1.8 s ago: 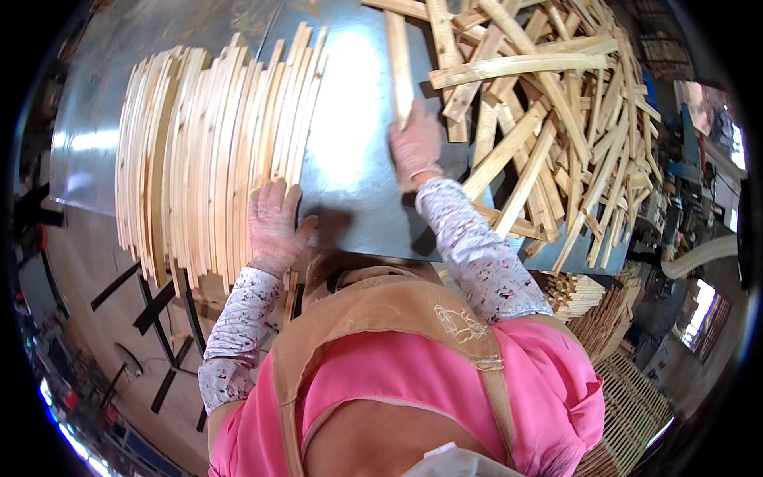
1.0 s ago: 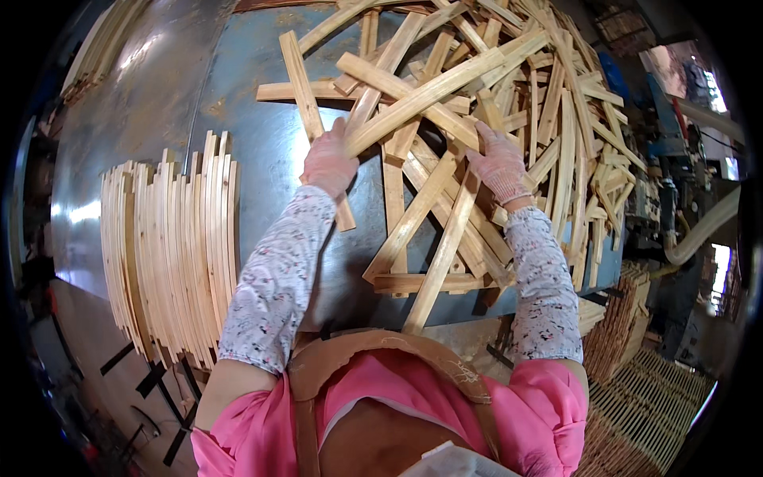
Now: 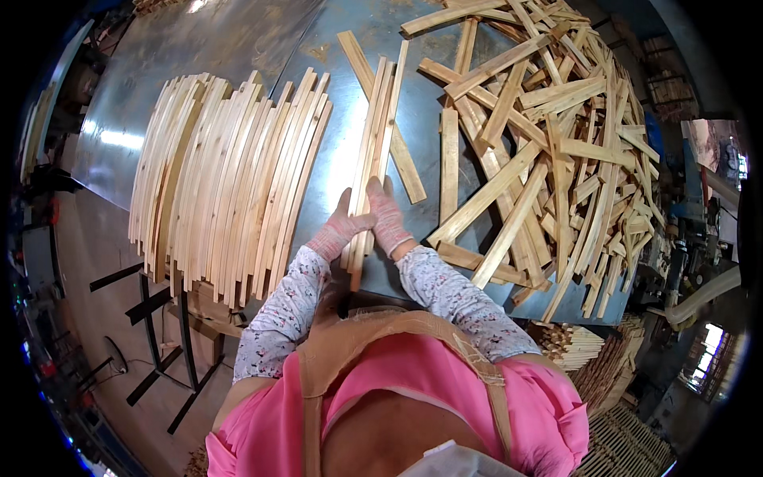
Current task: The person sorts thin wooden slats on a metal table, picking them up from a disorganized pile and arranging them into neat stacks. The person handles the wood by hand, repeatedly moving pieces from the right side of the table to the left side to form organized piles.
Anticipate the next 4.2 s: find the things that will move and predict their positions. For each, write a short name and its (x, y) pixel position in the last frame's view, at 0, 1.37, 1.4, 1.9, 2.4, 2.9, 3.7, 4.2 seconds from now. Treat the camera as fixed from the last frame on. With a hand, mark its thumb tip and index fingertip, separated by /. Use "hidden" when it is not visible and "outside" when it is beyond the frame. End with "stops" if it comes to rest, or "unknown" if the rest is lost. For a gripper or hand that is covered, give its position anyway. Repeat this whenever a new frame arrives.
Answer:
yellowish wooden slat: (486, 193) (486, 193) (486, 193) (471, 191) (469, 203) (348, 266) (351, 321) (347, 184)
tan wooden slat: (491, 267) (491, 267) (491, 267) (491, 267) (468, 278) (377, 265) (363, 293) (352, 181)
long pale wooden slat: (510, 224) (510, 224) (510, 224) (540, 259) (544, 190) (507, 218) (333, 193) (333, 193)
brownish wooden slat: hidden hidden hidden (504, 225) (504, 225) (504, 225) (436, 194) (366, 198)
left hand: (372, 218)/(347, 191) (453, 259)/(459, 218) (461, 260)/(471, 220) (383, 262)/(393, 241) (393, 259)/(407, 222) (281, 346)/(267, 319) (308, 382)/(292, 377) (356, 277)/(340, 253)
right hand: (368, 182)/(366, 188) (461, 264)/(480, 246) (479, 265)/(503, 245) (544, 333)/(554, 310) (534, 201)/(527, 191) (521, 253)/(507, 247) (439, 147)/(455, 124) (362, 218)/(371, 197)

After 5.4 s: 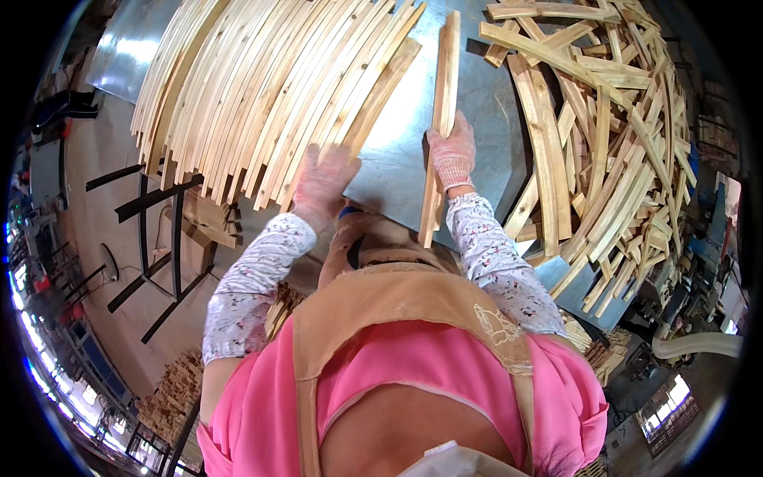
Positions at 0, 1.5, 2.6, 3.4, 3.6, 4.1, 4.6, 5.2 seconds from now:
flat wooden slat: (442, 125) (363, 108) (363, 108) (363, 108) (363, 108) hidden hidden hidden
brownish wooden slat: (367, 117) (242, 45) (272, 53) (289, 70) (266, 75) (203, 83) (221, 70) (441, 79)
dark yellowish wooden slat: (182, 74) (182, 74) (182, 74) (182, 74) (192, 67) (154, 103) (164, 93) outside
left hand: (355, 202)/(359, 161) (237, 62)/(230, 69) (279, 64)/(289, 62) (182, 122)/(180, 99) (192, 118)/(184, 105) (159, 117)/(168, 103) (170, 122)/(180, 106) outside
right hand: (435, 129)/(453, 113) (349, 29)/outside (353, 136)/(368, 117) (309, 125)/(320, 118) (280, 135)/(306, 100) (204, 121)/(222, 113) (232, 116)/(249, 94) (408, 154)/(441, 132)

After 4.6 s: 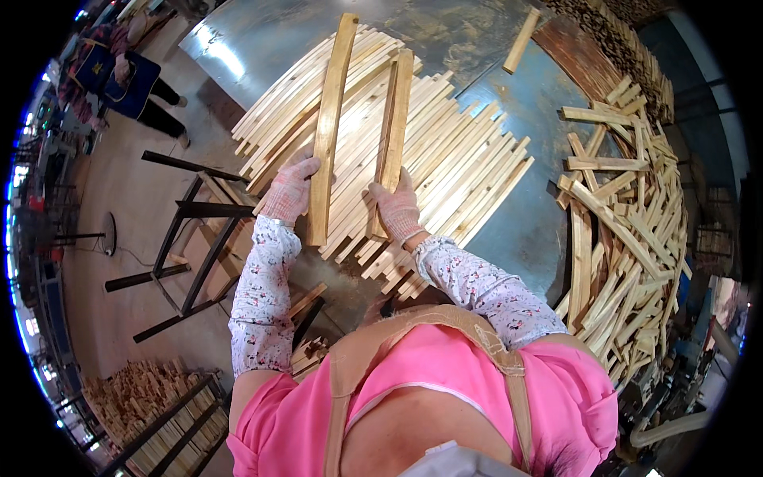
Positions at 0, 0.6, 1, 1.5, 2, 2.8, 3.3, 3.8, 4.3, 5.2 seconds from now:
brownish wooden slat: (393, 143) (537, 220) (597, 410) (533, 443) (560, 440) hidden hidden hidden hidden hidden
dark yellowish wooden slat: (330, 129) (513, 122) hidden hidden hidden hidden hidden hidden hidden hidden
thin pale wooden slat: hidden hidden hidden hidden hidden (615, 308) (519, 275) (475, 239) (483, 238) (483, 238)
golden brown wooden slat: hidden hidden hidden hidden hidden hidden hidden (414, 190) (411, 184) (407, 176)
left hand: (315, 158)/(324, 147) (506, 132)/(508, 123) (641, 275)/(648, 253) (601, 312)/(611, 290) (614, 315)/(617, 286) (463, 274)/(462, 247) (312, 212)/(314, 216) (324, 250)/(341, 241) (362, 250)/(359, 241) (345, 235)/(332, 216)
right hand: (374, 185)/(387, 171) (503, 269)/(522, 256) (569, 407)/(575, 414) (521, 431)/(520, 433) (575, 424)/(575, 428) (602, 352)/(616, 336) (509, 301)/(513, 286) (465, 242)/(477, 230) (463, 249)/(475, 231) (438, 165)/(433, 134)

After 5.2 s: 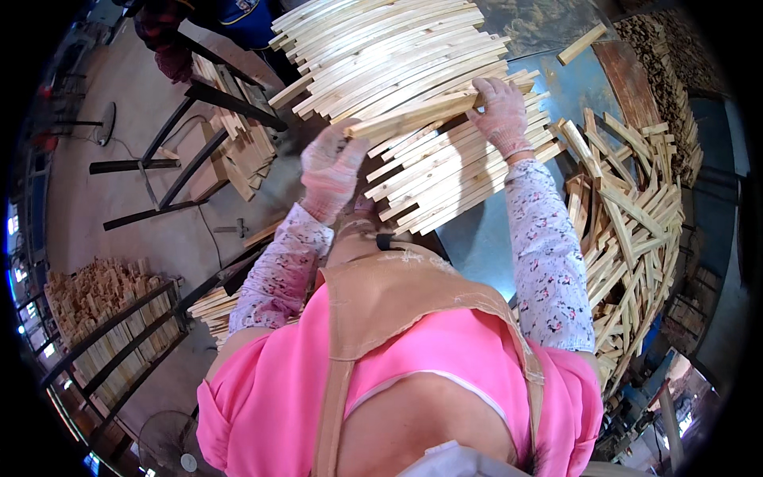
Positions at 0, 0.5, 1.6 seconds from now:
golden brown wooden slat: (435, 111) (531, 297) (489, 245)
left hand: (363, 139)/(355, 116) (304, 132)/(307, 124) (374, 178)/(374, 159)
right hand: (470, 109)/(474, 79) (525, 348)/(535, 341) (488, 240)/(496, 243)

